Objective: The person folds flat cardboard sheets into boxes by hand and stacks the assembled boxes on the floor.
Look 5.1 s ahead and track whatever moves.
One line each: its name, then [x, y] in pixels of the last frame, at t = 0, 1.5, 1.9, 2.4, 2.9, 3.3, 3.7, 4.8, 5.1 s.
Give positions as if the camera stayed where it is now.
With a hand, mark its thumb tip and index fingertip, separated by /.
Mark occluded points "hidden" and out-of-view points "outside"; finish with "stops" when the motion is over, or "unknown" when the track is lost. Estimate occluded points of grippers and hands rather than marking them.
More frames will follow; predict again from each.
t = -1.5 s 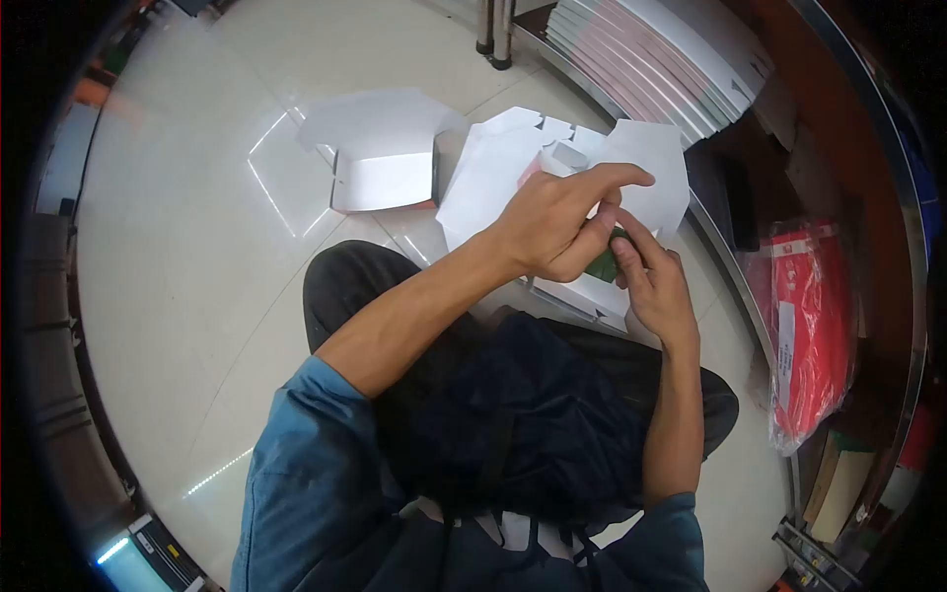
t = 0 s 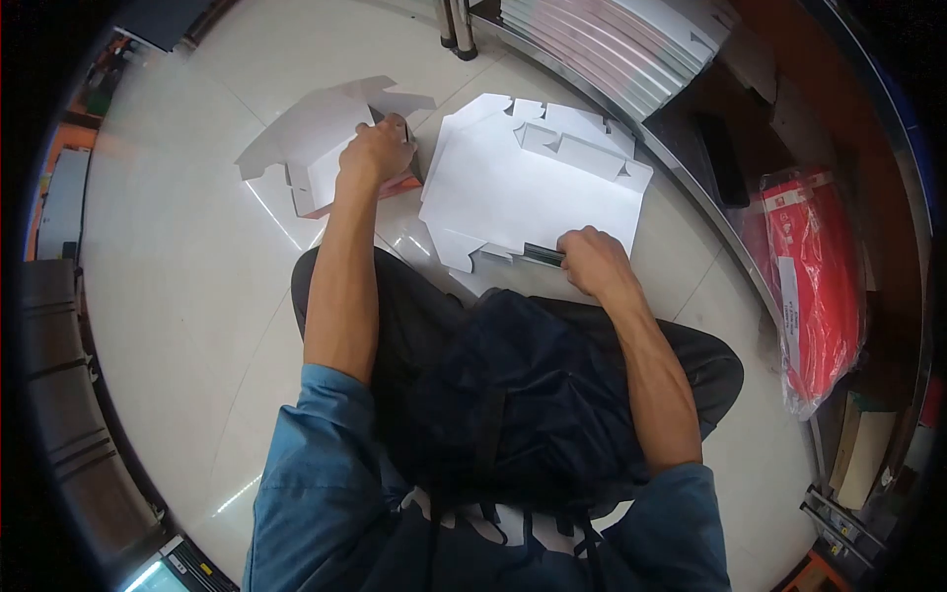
red and green cardboard box: [533, 200] [562, 125] [532, 138] [535, 147] [529, 137] [530, 126] [566, 153] [522, 117] [513, 127]
left hand: [404, 143]/[392, 128] [556, 117]/[567, 101] [516, 90]/[537, 75] [555, 128]/[551, 90] [571, 141]/[573, 127] [584, 151]/[588, 135] [585, 280]/[596, 264] [558, 134]/[571, 133] [574, 169]/[585, 149]
right hand: [565, 265]/[572, 261] [578, 210]/[614, 165] [544, 243]/[552, 188] [559, 217]/[589, 168] [563, 198]/[583, 169] [580, 190]/[598, 185] [686, 186]/[711, 122] [558, 213]/[570, 157] [573, 199]/[598, 142]

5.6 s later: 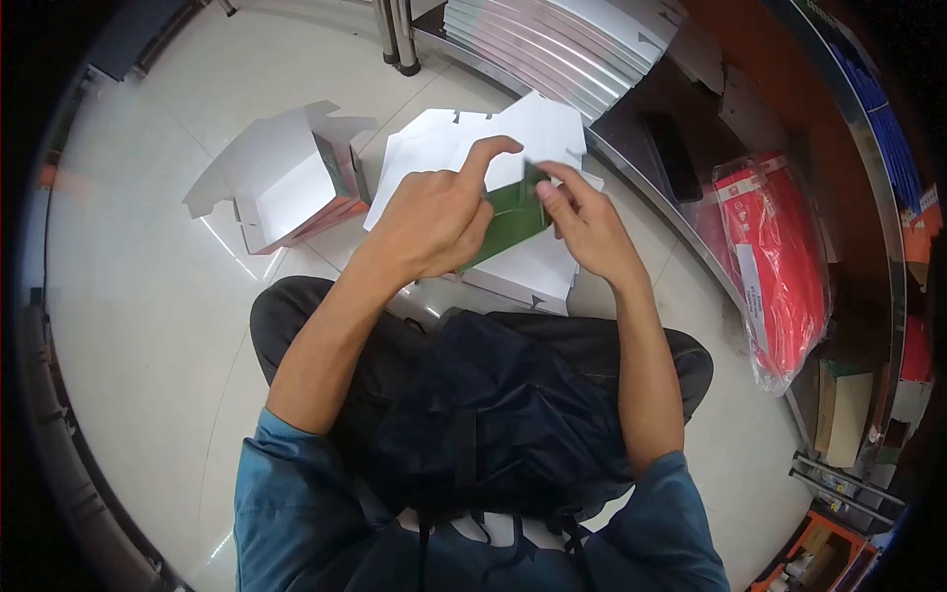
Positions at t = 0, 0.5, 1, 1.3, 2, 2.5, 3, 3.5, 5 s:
red and green cardboard box: [506, 200] [501, 198] [444, 165] [223, 156] [263, 176] [249, 192] [226, 163] [267, 132] [254, 161]
red and green cardboard box: [518, 266] [518, 266] [518, 266] [518, 266] [518, 266] [518, 266] [518, 266] [518, 266] [478, 209]
left hand: [474, 204]/[503, 145] [469, 213]/[517, 151] [482, 198]/[507, 170] [339, 209]/[342, 163] [333, 164]/[318, 119] [311, 186]/[309, 146] [286, 148]/[273, 130] [313, 131]/[309, 116] [346, 119]/[343, 118]
right hand: [540, 190]/[540, 174] [528, 210]/[541, 194] [534, 222]/[536, 167] [549, 200]/[561, 149] [501, 304]/[506, 275] [495, 300]/[500, 278] [493, 298]/[499, 275] [489, 297]/[495, 272] [513, 272]/[516, 264]

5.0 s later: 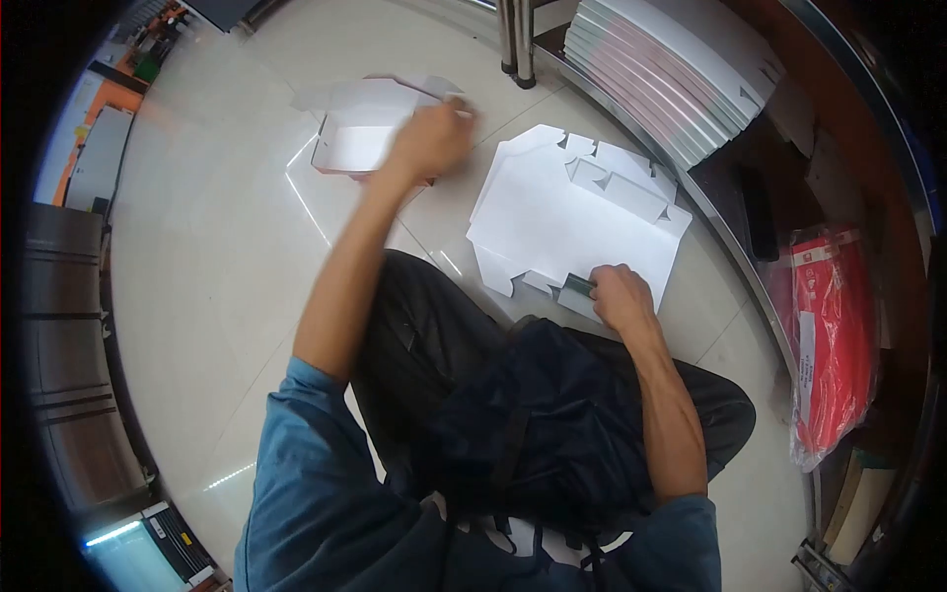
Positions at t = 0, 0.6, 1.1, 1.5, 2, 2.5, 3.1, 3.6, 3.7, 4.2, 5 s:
red and green cardboard box: [577, 229] [580, 203] [587, 218] [589, 215] [606, 186] [602, 195] [603, 183] [599, 151] [630, 178] [566, 160] [590, 174]
left hand: [470, 119]/[465, 117] [590, 195]/[601, 192] [606, 231]/[607, 232] [616, 226]/[623, 223] [607, 150]/[605, 132] [631, 175]/[620, 125] [640, 208]/[633, 168] [636, 261]/[642, 235] [643, 294]/[657, 273] [613, 180]/[618, 164] [601, 233]/[614, 203]
right hand: [595, 295]/[599, 288] [693, 252]/[691, 245] [641, 238]/[645, 232] [636, 226]/[649, 209] [599, 245]/[619, 212] [628, 232]/[660, 193] [636, 224]/[644, 210] [683, 222]/[723, 171] [703, 225]/[751, 178] [635, 249]/[634, 203] [663, 230]/[671, 196]

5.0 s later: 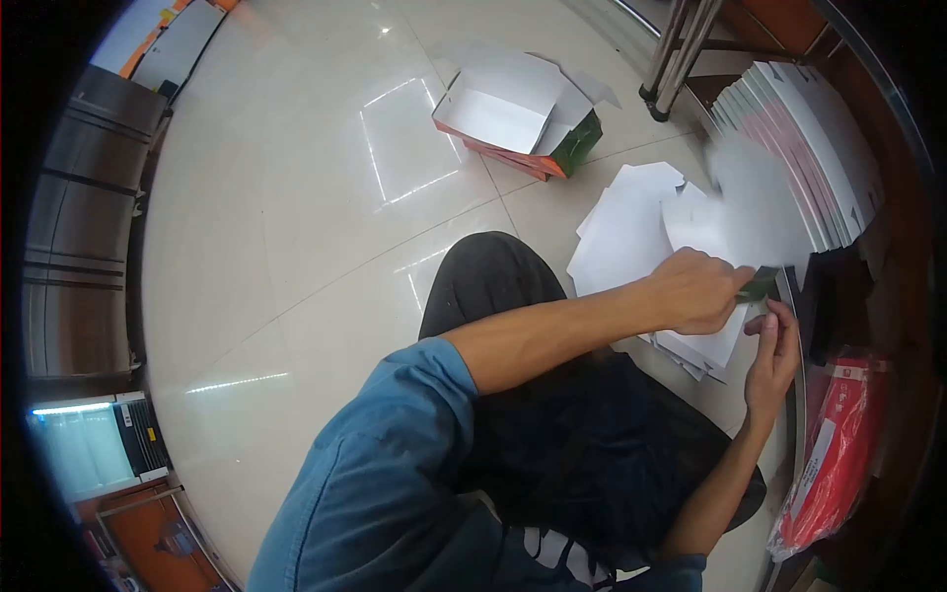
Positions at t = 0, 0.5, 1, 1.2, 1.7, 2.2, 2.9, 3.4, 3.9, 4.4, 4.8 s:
red and green cardboard box: [732, 244] [746, 278] [726, 293] [749, 268] [489, 89] [539, 98] stops
red and green cardboard box: [629, 244] [629, 244] [629, 244] [629, 244] [629, 244] [675, 294] [714, 265] [696, 272] [741, 264] [732, 276] [729, 275]
left hand: [721, 300]/[737, 276] [713, 270]/[727, 236] [721, 295]/[757, 277] [730, 289]/[759, 279] [539, 87]/[537, 75] [698, 311]/[694, 281] [730, 268]/[730, 262] [722, 300]/[719, 305] [774, 256]/[770, 245] [777, 263]/[785, 240] [779, 274]/[784, 258]
right hand: [766, 316]/[780, 287] [758, 301]/[753, 298] [723, 326]/[732, 296] [761, 325]/[767, 296] [757, 316]/[759, 292] [672, 371]/[678, 351] [776, 336]/[784, 319] [745, 323]/[748, 310] [722, 320]/[771, 297] [730, 314]/[773, 294] [735, 303]/[772, 285]

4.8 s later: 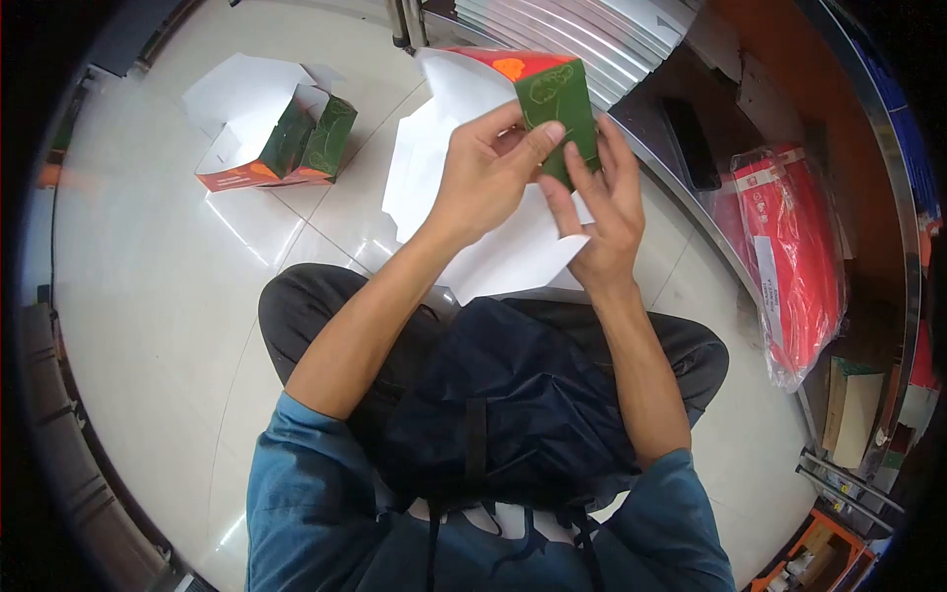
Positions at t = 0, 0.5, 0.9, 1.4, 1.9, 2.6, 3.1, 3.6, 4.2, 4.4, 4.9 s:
red and green cardboard box: [518, 163] [535, 171] [536, 170] [523, 156] [511, 157] [479, 144] [496, 173] [474, 134] [484, 130] [488, 131] [502, 119]
left hand: [557, 127]/[562, 106] [571, 150]/[576, 122] [564, 158]/[563, 138] [511, 103]/[527, 93] [545, 124]/[560, 119] [569, 204]/[568, 193] [525, 123]/[537, 126] [534, 126]/[537, 108] [538, 133]/[545, 121] [540, 134]/[546, 124] [540, 137]/[552, 142]
right hand: [533, 188]/[561, 143] [570, 171]/[582, 139] [566, 172]/[586, 138] [524, 226]/[556, 165] [540, 197]/[554, 150] [614, 179]/[648, 113] [565, 213]/[554, 164] [554, 211]/[560, 157] [557, 207]/[561, 156] [553, 204]/[556, 155] [537, 195]/[565, 139]

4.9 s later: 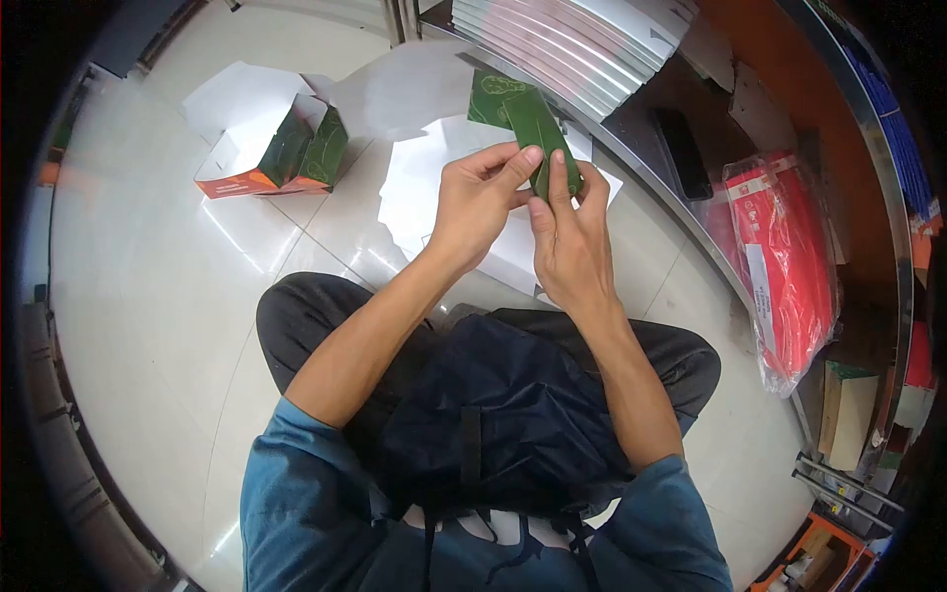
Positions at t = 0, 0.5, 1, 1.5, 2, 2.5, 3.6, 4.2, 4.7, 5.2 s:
red and green cardboard box: [496, 133] [528, 158] [535, 155] [540, 149] [540, 152] [540, 154] [538, 186] [534, 178] [522, 185] [178, 134]
left hand: [533, 151]/[544, 155] [546, 186]/[547, 190] [545, 193]/[532, 191] [543, 189]/[540, 179] [543, 189]/[539, 182] [544, 191]/[543, 181] [516, 201]/[527, 180] [506, 167]/[511, 151] [514, 168]/[525, 143] [188, 131]/[180, 119]
right hand: [530, 207]/[558, 152] [555, 179]/[592, 141] [557, 189]/[581, 157] [557, 190]/[581, 165] [553, 193]/[584, 166] [554, 193]/[584, 165] [569, 192]/[559, 147] [545, 194]/[564, 181] [538, 219]/[535, 195] [541, 224]/[542, 200]

